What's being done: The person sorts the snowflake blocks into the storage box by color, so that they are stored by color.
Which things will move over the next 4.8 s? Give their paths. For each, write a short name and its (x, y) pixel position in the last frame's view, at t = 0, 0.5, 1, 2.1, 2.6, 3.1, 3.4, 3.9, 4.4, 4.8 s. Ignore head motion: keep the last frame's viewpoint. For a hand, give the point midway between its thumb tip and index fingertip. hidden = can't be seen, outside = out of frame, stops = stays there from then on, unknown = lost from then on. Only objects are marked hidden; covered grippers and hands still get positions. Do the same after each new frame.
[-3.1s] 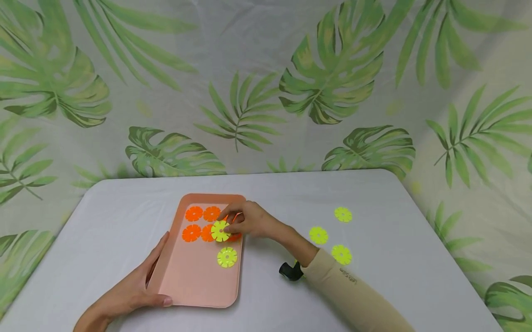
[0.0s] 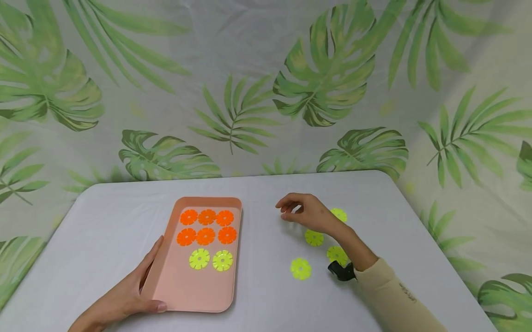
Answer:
yellow snowflake block: (314, 237) (314, 237) (314, 237) (313, 236) (305, 228) (290, 221) (279, 220) (260, 221) (244, 220) (227, 225)
right hand: (283, 213) (299, 217) (313, 224) (315, 233) (303, 227) (293, 217) (282, 216) (265, 217) (251, 216) (234, 221)

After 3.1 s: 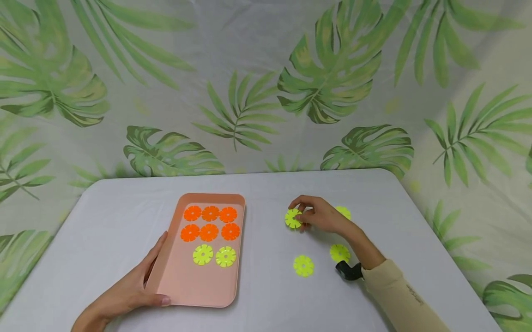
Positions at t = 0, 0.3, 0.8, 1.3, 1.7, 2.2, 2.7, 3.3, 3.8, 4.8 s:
yellow snowflake block: (293, 219) (282, 218) (263, 218) (248, 217) (230, 222) (212, 231) (194, 246) (184, 253) (183, 254) (181, 257)
right hand: (296, 214) (285, 214) (268, 214) (254, 214) (238, 218) (219, 226) (202, 241) (190, 249) (191, 250) (224, 222)

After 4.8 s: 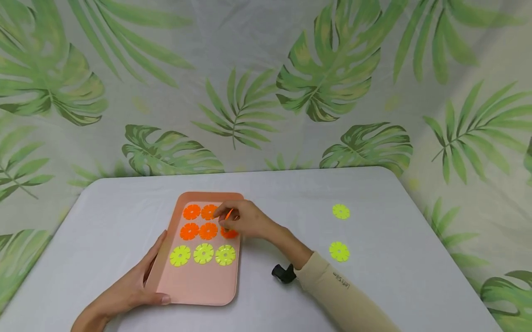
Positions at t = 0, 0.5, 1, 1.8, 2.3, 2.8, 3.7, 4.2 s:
yellow snowflake block: (341, 211) (341, 211) (341, 211) (341, 211) (341, 211) (341, 211) (339, 214) (330, 214)
right hand: (223, 221) (258, 206) (281, 202) (315, 201) (330, 203) (340, 205) (338, 212) (332, 209)

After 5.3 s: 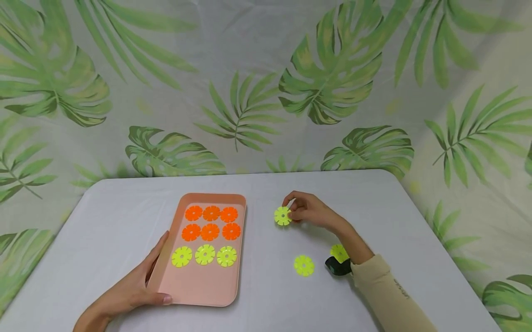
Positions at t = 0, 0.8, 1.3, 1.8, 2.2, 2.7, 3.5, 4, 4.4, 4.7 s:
yellow snowflake block: (283, 216) (256, 225) (236, 240) (226, 252) (222, 269) (221, 281) (221, 286) stops
right hand: (290, 211) (263, 220) (244, 232) (232, 244) (227, 261) (227, 272) (239, 245) (269, 234) (286, 237) (294, 240)

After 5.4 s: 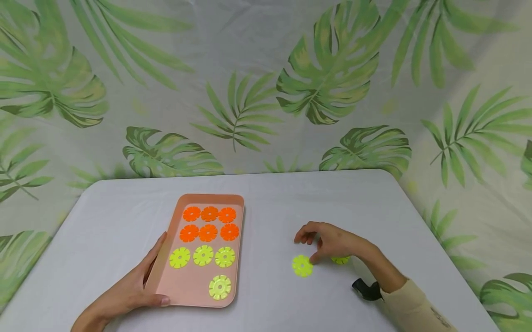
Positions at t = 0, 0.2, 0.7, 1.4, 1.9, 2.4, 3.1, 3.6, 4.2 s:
yellow snowflake block: (303, 266) (303, 266) (302, 266) (299, 255) (289, 247) (272, 238) (254, 234) (233, 238) (211, 252)
right hand: (307, 251) (308, 255) (308, 262) (305, 255) (293, 243) (276, 233) (258, 228) (240, 232) (216, 245)

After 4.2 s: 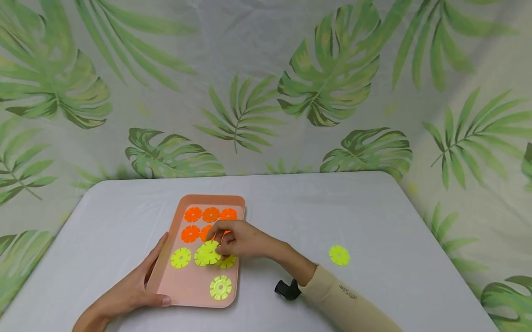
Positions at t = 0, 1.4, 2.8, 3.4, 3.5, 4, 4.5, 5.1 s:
yellow snowflake block: (212, 252) (198, 284) stops
right hand: (217, 246) (206, 272) (278, 234) (304, 234) (309, 236) (327, 245) (337, 253) (336, 250)

